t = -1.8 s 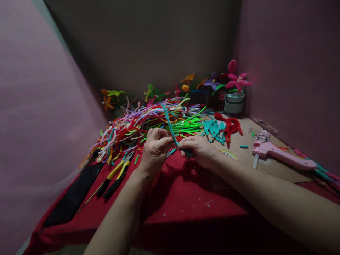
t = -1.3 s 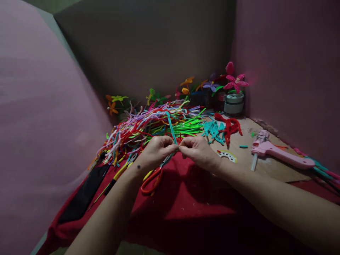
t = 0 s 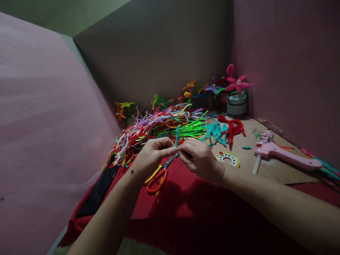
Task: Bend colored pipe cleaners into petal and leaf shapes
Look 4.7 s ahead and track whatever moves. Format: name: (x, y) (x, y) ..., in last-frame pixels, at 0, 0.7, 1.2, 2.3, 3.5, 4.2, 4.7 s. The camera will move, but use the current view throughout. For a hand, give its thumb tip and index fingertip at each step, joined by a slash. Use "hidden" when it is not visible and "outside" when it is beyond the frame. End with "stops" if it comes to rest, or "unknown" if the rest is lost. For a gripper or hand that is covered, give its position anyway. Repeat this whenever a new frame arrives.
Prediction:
teal pipe cleaner: (177, 145) (174, 148) (175, 153) (179, 149) (178, 150) (179, 145) (179, 147)
left hand: (179, 150)/(174, 153) (173, 148)/(174, 152) (174, 152)/(173, 158) (179, 146)/(175, 153) (178, 147)/(177, 147) (178, 143)/(177, 145) (178, 140)/(177, 144)

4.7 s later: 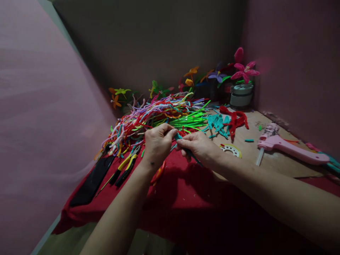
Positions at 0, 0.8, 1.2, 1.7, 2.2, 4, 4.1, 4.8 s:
teal pipe cleaner: (178, 138) (177, 143) (179, 146) (191, 133) (192, 133) (189, 131) (188, 132) (184, 133)
left hand: (177, 131)/(176, 134) (179, 135)/(175, 142) (182, 137)/(178, 143) (188, 147)/(195, 145) (185, 140)/(189, 137) (194, 151)/(199, 152) (194, 151)/(196, 152) (180, 140)/(184, 140)
right hand: (177, 141)/(178, 150) (179, 143)/(183, 149) (178, 147)/(185, 150) (191, 130)/(197, 129) (192, 128)/(196, 128) (187, 136)/(189, 136) (186, 137)/(189, 137) (185, 139)/(187, 142)

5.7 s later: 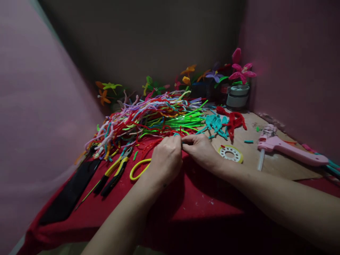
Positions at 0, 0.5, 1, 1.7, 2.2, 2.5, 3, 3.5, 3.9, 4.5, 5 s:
teal pipe cleaner: (177, 136) (183, 131) (181, 135) (182, 133) (187, 133) (188, 130) (184, 132) (185, 139) (182, 133) stops
left hand: (176, 146)/(179, 148) (179, 141)/(174, 135) (185, 144)/(182, 150) (187, 144)/(185, 139) (191, 156)/(185, 129) (189, 156)/(186, 134) (187, 139)/(183, 143) (184, 141)/(182, 145) (182, 140)/(181, 143) (183, 141)/(179, 142) (184, 143)/(181, 143)
right hand: (183, 146)/(181, 152) (185, 136)/(189, 139) (181, 141)/(183, 143) (183, 137)/(185, 139) (187, 131)/(189, 133) (188, 129)/(190, 132) (182, 135)/(187, 139) (185, 129)/(189, 134) (181, 140)/(185, 140) (182, 135)/(186, 135) (181, 135)/(188, 138)

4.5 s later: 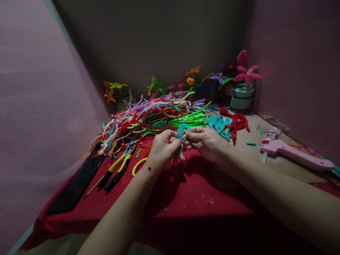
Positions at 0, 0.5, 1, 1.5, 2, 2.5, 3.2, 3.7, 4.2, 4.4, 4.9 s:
teal pipe cleaner: (182, 132) (183, 133) (182, 133) (183, 134) (186, 134) (187, 135) (187, 135) (189, 140) stops
left hand: (185, 140)/(182, 141) (186, 142)/(184, 142) (186, 143)/(182, 141) (186, 146)/(184, 143) (186, 140)/(186, 140) (186, 143)/(185, 143) (189, 141)/(186, 144) (191, 148)/(185, 153) stops

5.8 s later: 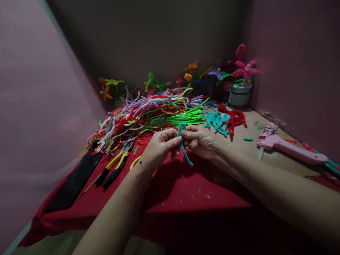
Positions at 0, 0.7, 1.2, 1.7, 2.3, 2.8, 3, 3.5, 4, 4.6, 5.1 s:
teal pipe cleaner: (182, 131) (181, 130) (182, 131) (186, 133) (185, 134) (180, 130) (177, 135) (175, 136) (175, 139) (172, 138) (169, 134)
left hand: (184, 139)/(181, 144) (183, 137)/(180, 138) (180, 139)/(180, 141) (183, 142)/(182, 144) (179, 141)/(181, 142) (181, 135)/(177, 135) (178, 133)/(179, 134) (176, 133)/(176, 137) (178, 134)/(175, 141) (179, 144)/(177, 147) (173, 136)/(172, 142)
right hand: (181, 132)/(185, 133) (181, 132)/(184, 135) (185, 138)/(187, 141) (185, 141)/(190, 142) (184, 143)/(185, 143) (181, 137)/(186, 140) (178, 141)/(183, 144) (175, 145)/(182, 150) (174, 146)/(185, 150) (175, 153)/(183, 156) (173, 146)/(181, 151)

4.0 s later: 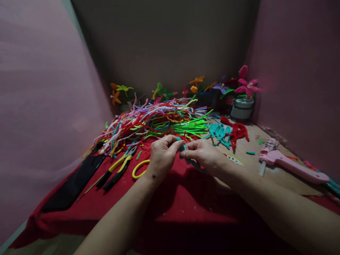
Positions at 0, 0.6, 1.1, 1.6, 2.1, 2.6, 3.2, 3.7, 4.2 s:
teal pipe cleaner: (181, 147) (178, 145) (176, 142) (179, 142) (181, 147) (180, 147) (179, 149) (182, 148) (187, 139)
left hand: (184, 142)/(181, 148) (185, 152)/(182, 155) (180, 144)/(178, 149) (183, 142)/(178, 148) (184, 141)/(180, 146) (179, 139)/(178, 141) (183, 139)/(178, 145) (186, 144)/(181, 150) (187, 148)/(183, 148)
right hand: (180, 154)/(189, 159) (180, 160)/(188, 164) (179, 153)/(187, 159) (179, 154)/(188, 158) (180, 154)/(189, 158) (180, 156)/(188, 158) (179, 157)/(186, 160) (179, 153)/(187, 159) (186, 141)/(189, 149)

